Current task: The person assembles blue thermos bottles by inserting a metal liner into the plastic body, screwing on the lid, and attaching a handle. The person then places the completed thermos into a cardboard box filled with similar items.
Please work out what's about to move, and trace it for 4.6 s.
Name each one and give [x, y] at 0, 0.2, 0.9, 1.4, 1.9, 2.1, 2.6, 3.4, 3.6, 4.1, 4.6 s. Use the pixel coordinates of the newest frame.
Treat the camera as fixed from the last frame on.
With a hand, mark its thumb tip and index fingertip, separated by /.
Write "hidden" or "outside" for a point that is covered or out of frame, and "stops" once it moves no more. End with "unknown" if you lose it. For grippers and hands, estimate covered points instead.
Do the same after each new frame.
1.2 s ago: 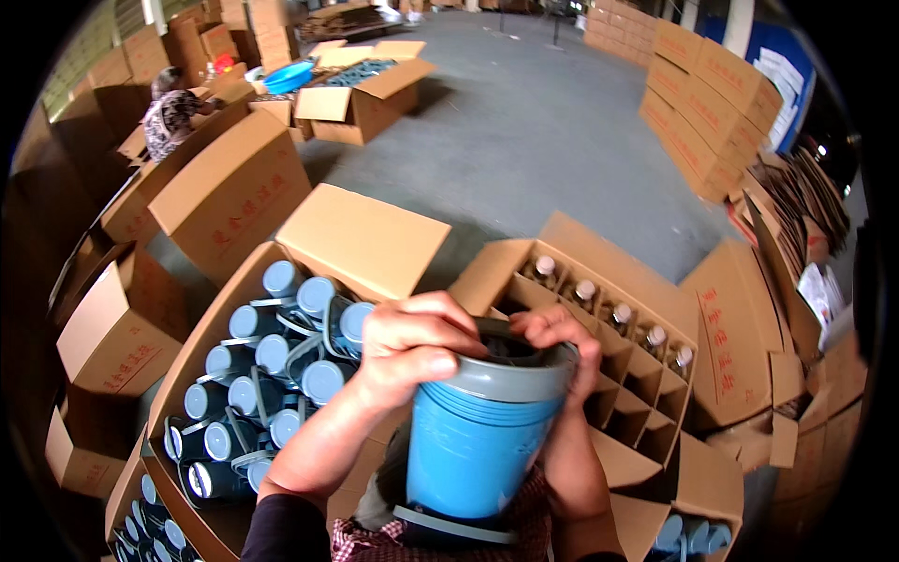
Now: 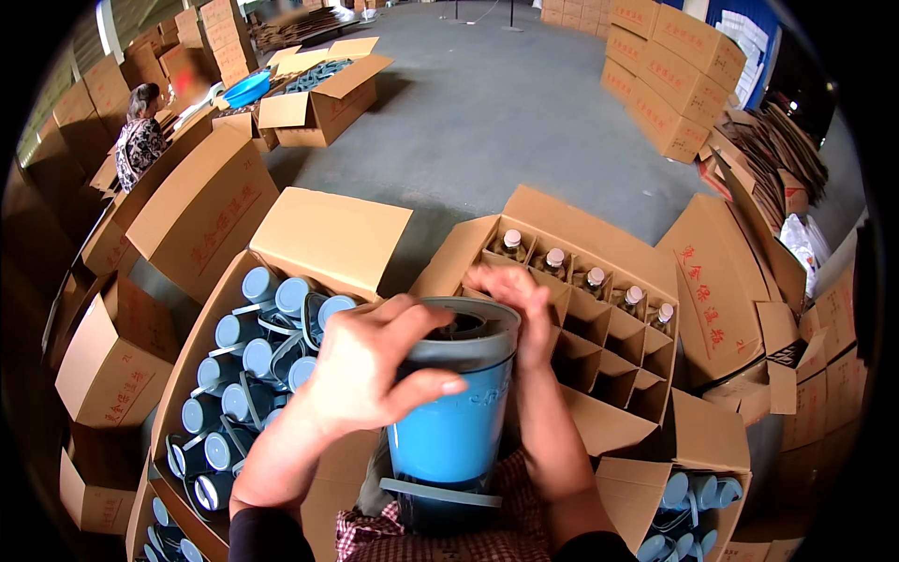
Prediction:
blue thermos with grey base and handle: [447, 414] [446, 408] [447, 410] [446, 435] [406, 482] [331, 452] [282, 520] [262, 525] stops
blue thermos with grey handle: [214, 490] [214, 490] [214, 490] [214, 490] [214, 490] [214, 490] [214, 490] [214, 490] [214, 490] [214, 490] [192, 491]
left hand: [467, 380]/[449, 327] [441, 351]/[434, 343] [471, 367]/[456, 347] [431, 350]/[457, 347] [369, 432]/[391, 428] [287, 458]/[303, 451] [284, 518]/[285, 497] [262, 475]/[260, 455] [254, 490]/[257, 466] [210, 489]/[199, 490] [175, 486]/[176, 489]
right hand: [542, 288]/[485, 276] [538, 299]/[470, 297] [548, 285]/[455, 305] [484, 379]/[444, 353] [428, 358]/[417, 333] [371, 391]/[343, 357] [335, 537]/[312, 460] [278, 513]/[258, 517] [274, 522]/[254, 524] [270, 491]/[258, 490] [318, 447]/[309, 446]

